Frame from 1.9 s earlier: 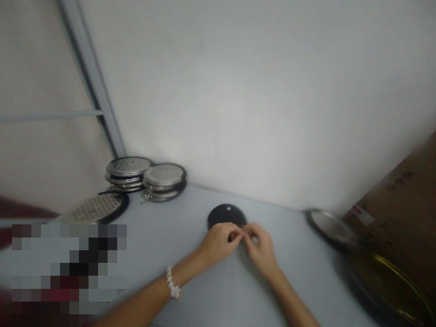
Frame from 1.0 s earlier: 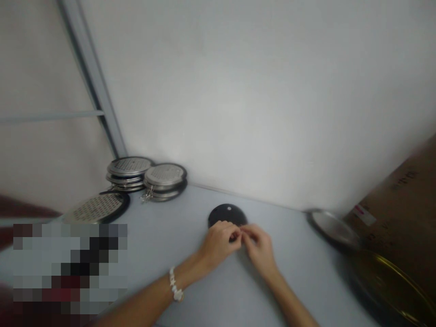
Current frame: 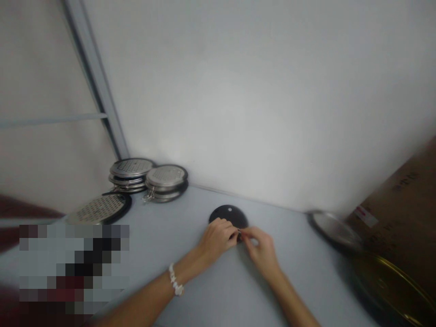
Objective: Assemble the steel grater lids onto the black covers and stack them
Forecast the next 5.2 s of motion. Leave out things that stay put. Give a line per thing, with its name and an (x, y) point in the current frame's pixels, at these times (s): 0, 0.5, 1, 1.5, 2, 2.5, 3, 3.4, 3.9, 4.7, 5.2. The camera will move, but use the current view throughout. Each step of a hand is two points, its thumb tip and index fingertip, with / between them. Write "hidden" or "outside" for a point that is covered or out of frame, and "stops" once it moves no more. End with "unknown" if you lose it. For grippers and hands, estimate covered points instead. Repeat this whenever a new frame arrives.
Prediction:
left hand: (234, 233)/(234, 239) (235, 232)/(236, 236) (242, 230)/(245, 232) (241, 230)/(241, 235) (241, 231)/(239, 236) (240, 231)/(239, 237) (240, 232)/(242, 234) (240, 232)/(239, 233) (237, 231)/(238, 234) (233, 229)/(235, 233) (228, 235)/(228, 237)
right hand: (245, 235)/(238, 235) (243, 234)/(238, 237) (249, 227)/(248, 228) (246, 229)/(245, 232) (245, 231)/(243, 235) (244, 230)/(243, 233) (246, 228)/(247, 230) (243, 229)/(243, 232) (242, 230)/(243, 233) (230, 232)/(232, 228) (233, 235)/(226, 238)

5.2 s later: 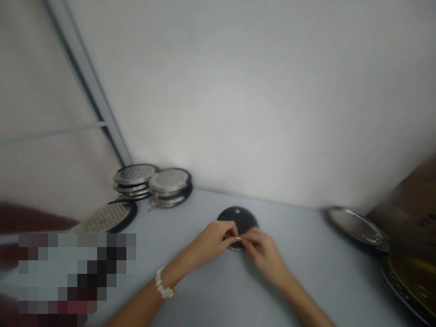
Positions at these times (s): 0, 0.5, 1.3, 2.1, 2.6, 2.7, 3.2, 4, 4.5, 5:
left hand: (237, 240)/(238, 242) (235, 243)/(238, 246) (237, 242)/(238, 243) (239, 241)/(234, 242) (239, 240)/(235, 242) (240, 240)/(236, 242) (243, 240)/(235, 242) (244, 261)/(247, 235) (239, 242)/(248, 236) (235, 230)/(247, 221)
right hand: (243, 239)/(235, 243) (247, 244)/(243, 249) (248, 244)/(242, 250) (247, 245)/(243, 252) (248, 243)/(244, 250) (247, 243)/(244, 251) (248, 241)/(247, 250) (251, 239)/(247, 242) (250, 247)/(240, 244) (256, 247)/(245, 242)

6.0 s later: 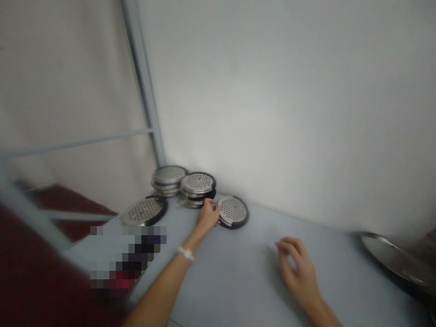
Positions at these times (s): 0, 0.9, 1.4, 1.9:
round black cover with perforated steel grater lid: (232, 212) (228, 204) stops
left hand: (219, 206)/(215, 203) (232, 218)/(240, 211) stops
right hand: (282, 251)/(275, 247) (281, 249)/(274, 247) (362, 257)/(372, 251) (371, 258)/(383, 257)

